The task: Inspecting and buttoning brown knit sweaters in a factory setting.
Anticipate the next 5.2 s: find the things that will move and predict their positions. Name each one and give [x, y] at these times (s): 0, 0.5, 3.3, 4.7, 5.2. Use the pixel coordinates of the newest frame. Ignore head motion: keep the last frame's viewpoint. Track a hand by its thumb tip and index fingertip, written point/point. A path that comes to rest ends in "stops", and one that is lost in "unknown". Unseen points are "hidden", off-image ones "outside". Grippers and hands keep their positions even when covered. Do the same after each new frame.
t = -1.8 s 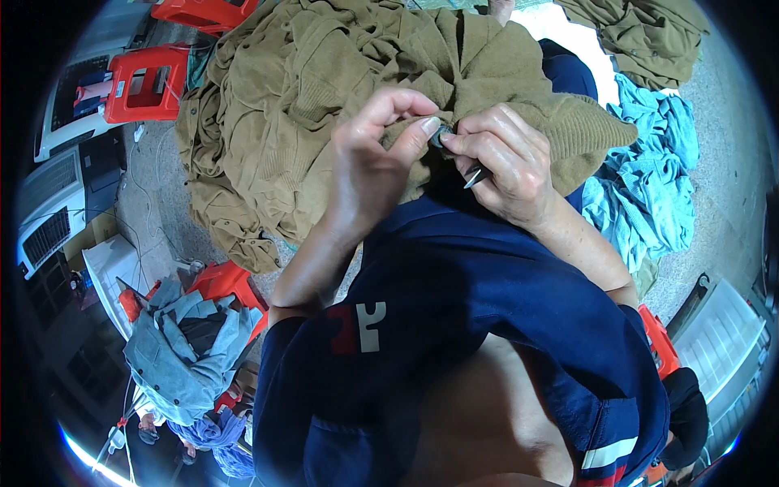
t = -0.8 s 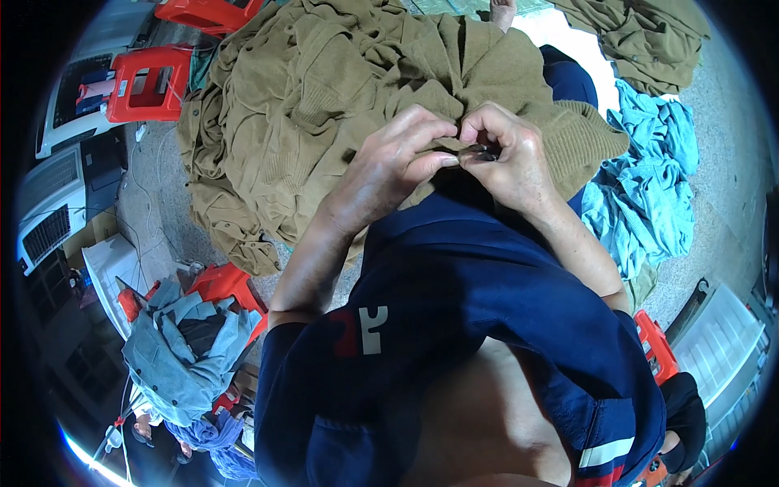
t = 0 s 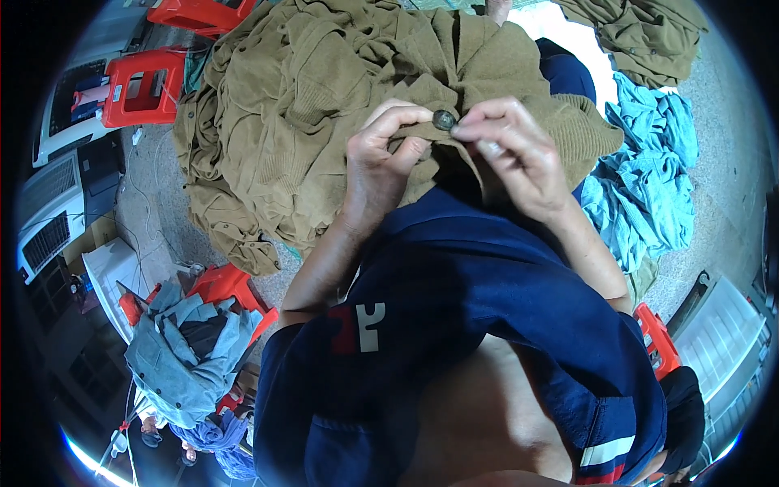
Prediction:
brown knit sweater: [484, 85] [484, 84] [484, 88] [492, 99] outside
black thread snips: [492, 149] [468, 127] [485, 188] hidden hidden
left hand: [422, 139]/[427, 118] [425, 146]/[430, 124] [450, 144]/[443, 123] [408, 162]/[408, 151] [318, 121]/[316, 117]
right hand: [475, 143]/[463, 122] [476, 139]/[486, 121] [466, 153]/[473, 144] [436, 171]/[425, 150] unknown

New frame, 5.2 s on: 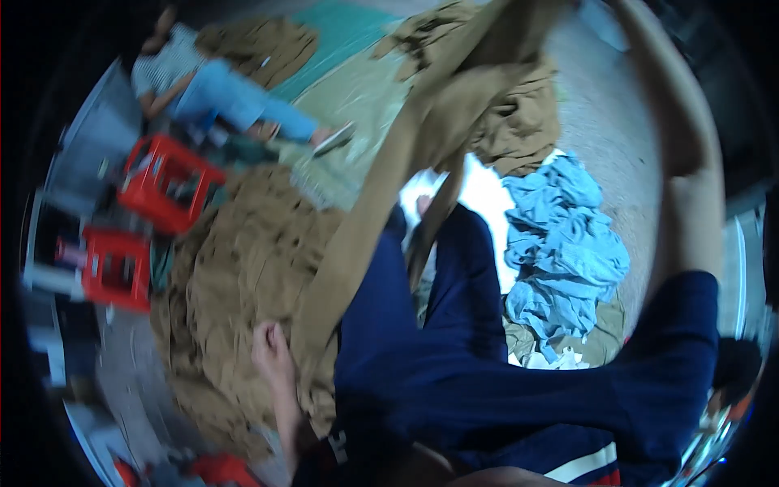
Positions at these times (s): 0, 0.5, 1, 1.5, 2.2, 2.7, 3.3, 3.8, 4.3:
brown knit sweater: [456, 103] [411, 135] [411, 135] [411, 135] hidden hidden hidden hidden hidden
brown knit sweater: hidden [259, 306] [282, 279] [358, 276] [379, 237] [388, 282] [395, 315] [402, 304] [392, 286]
black thread snips: hidden hidden hidden hidden hidden hidden [493, 346] [419, 203] hidden
left hand: [277, 323]/[274, 320] [276, 314]/[267, 312] [358, 281]/[341, 270] [368, 339]/[354, 315] [311, 44]/[316, 43] unknown

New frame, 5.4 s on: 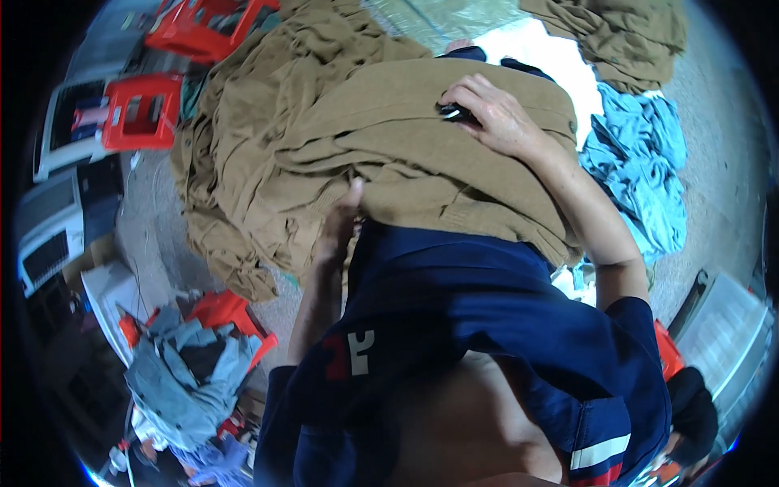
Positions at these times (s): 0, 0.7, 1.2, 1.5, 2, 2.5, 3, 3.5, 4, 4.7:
brown knit sweater: [432, 152] [403, 132] [473, 133] [449, 121] [425, 127] [413, 122] [454, 94] [458, 88] stops
black thread snips: [453, 113] [735, 230] [698, 222] [660, 178] [543, 94] [530, 135] [502, 207] [461, 183] [458, 160] [459, 168]
left hand: [357, 185]/[364, 202] [170, 175]/[167, 133] [405, 151]/[396, 135] [427, 156]/[434, 131] [338, 142]/[342, 128] [308, 116]/[307, 116] [427, 108]/[443, 100] [437, 138]/[438, 127] [431, 153]/[426, 128] [418, 153]/[416, 136]
right hand: [464, 121]/[453, 101] [727, 205]/[724, 195] [679, 207]/[680, 196] [520, 208]/[498, 193] [517, 101]/[509, 93] [588, 95]/[572, 79] [475, 159]/[466, 138] [453, 155]/[448, 147] [443, 150]/[443, 136] [462, 149]/[452, 136]

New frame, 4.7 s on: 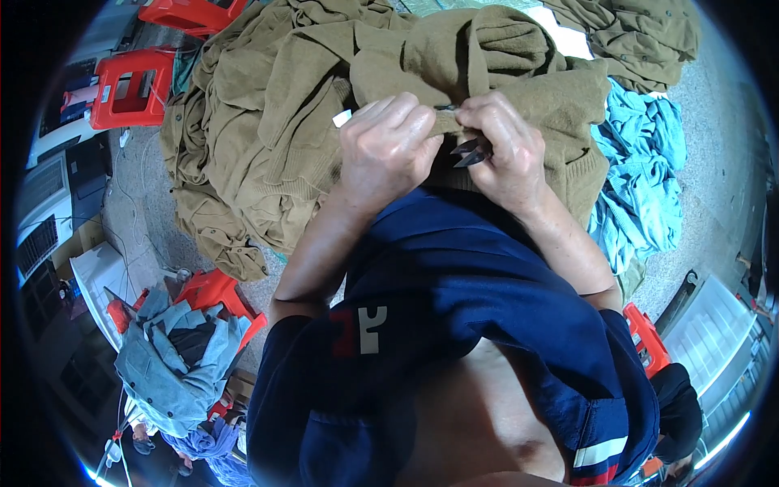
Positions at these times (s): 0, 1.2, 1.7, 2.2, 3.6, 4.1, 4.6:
brown knit sweater: [481, 73] [489, 81] [479, 78] [481, 76] [482, 102] [474, 90] [476, 84]
black thread snips: [471, 152] [499, 241] [488, 187] [487, 161] [507, 242] [474, 213] [480, 171]
left hand: [429, 134]/[429, 116] [422, 119]/[433, 110] [453, 166]/[452, 132] [448, 156]/[428, 137] [384, 157]/[382, 156] [453, 175]/[446, 151] [438, 175]/[425, 151]
right hand: [475, 133]/[468, 119] [479, 186]/[471, 172] [457, 157]/[458, 147] [449, 151]/[464, 142] [497, 190]/[498, 185] [455, 175]/[463, 170] [452, 163]/[453, 143]

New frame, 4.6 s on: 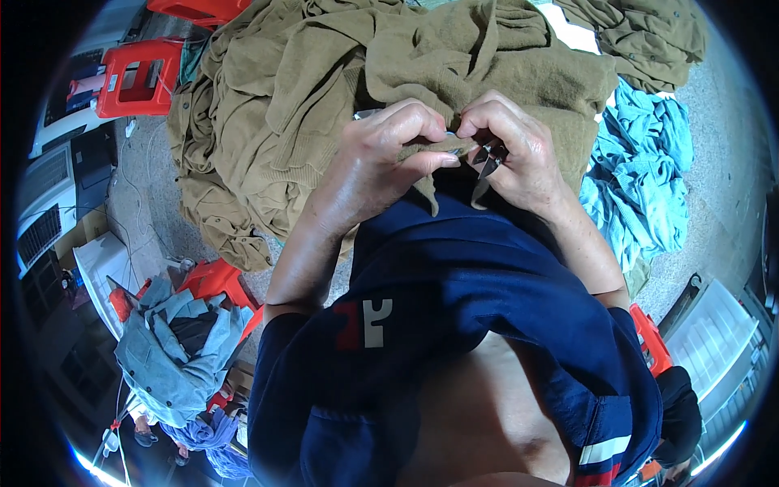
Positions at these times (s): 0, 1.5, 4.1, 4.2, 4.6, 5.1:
brown knit sweater: [487, 71] [483, 74] [478, 84] [479, 84] [469, 84] [485, 67]
black thread snips: [491, 157] [493, 162] [524, 119] [522, 121] [508, 158] [529, 211]
left hand: [448, 161]/[436, 135] [437, 151]/[435, 120] [345, 95]/[351, 91] [346, 93]/[353, 94] [308, 79]/[329, 69] [447, 101]/[457, 87]
right hand: [462, 148]/[464, 128] [467, 135]/[481, 131] [497, 126]/[503, 110] [493, 129]/[500, 113] [488, 168]/[496, 156] [506, 151]/[510, 141]

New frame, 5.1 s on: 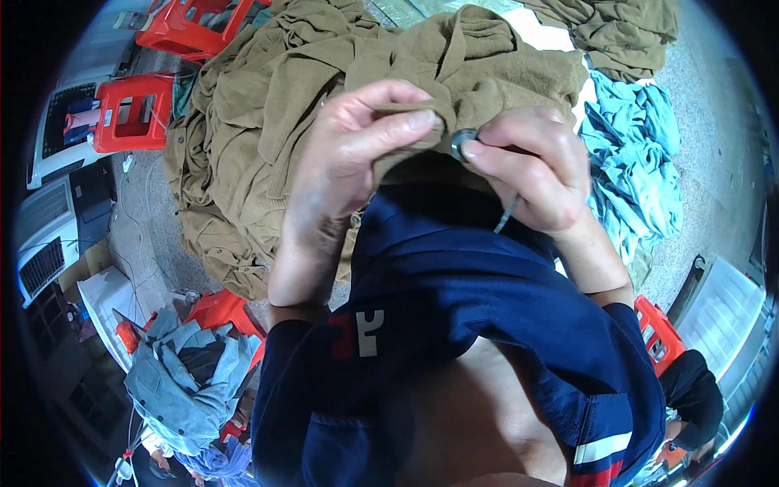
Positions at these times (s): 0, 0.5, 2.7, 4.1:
brown knit sweater: [463, 79] [447, 67] outside outside
brown knit sweater: hidden hidden [286, 163] [374, 118]
black thread snips: [508, 212] [492, 158] hidden hidden
left hand: [419, 117]/[428, 102] [444, 151]/[431, 124] [304, 145]/[289, 139] [277, 157]/[271, 148]
right hand: [481, 158]/[481, 147] [454, 143]/[453, 124] [598, 20]/[583, 9] [475, 42]/[469, 39]

